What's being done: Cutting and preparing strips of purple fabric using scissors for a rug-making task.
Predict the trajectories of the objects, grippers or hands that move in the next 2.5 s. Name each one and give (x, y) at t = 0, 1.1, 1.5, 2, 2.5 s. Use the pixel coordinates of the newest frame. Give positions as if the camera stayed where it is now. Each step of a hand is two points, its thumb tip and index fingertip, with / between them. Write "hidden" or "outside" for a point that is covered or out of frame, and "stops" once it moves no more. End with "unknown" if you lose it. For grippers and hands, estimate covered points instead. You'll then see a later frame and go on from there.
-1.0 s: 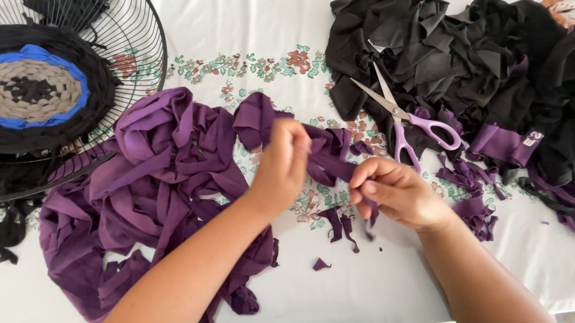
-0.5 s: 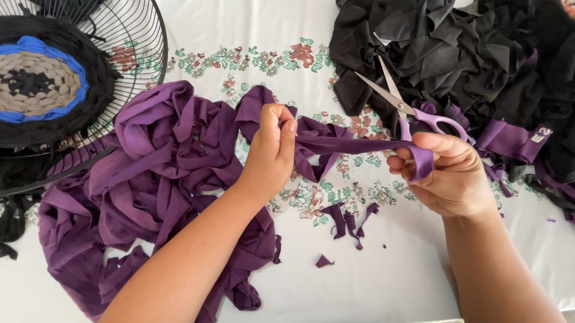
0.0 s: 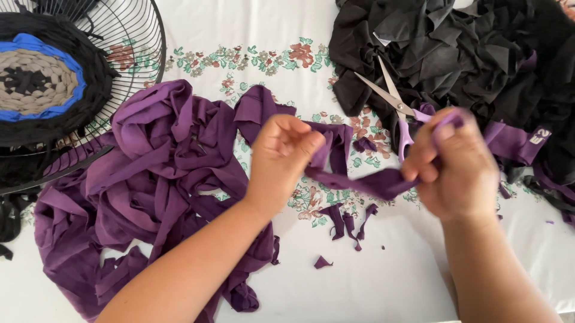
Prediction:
long purple fabric strip: (334, 178) (336, 165) (342, 174) (341, 167) (343, 167)
left hand: (314, 136)/(304, 131) (334, 153)/(338, 160) (338, 157)/(342, 166) (334, 156)/(336, 163) (337, 160)/(341, 163)
right hand: (466, 121)/(449, 120) (354, 169)/(363, 145) (351, 190)/(347, 169) (352, 170)/(351, 161) (351, 169)/(352, 159)

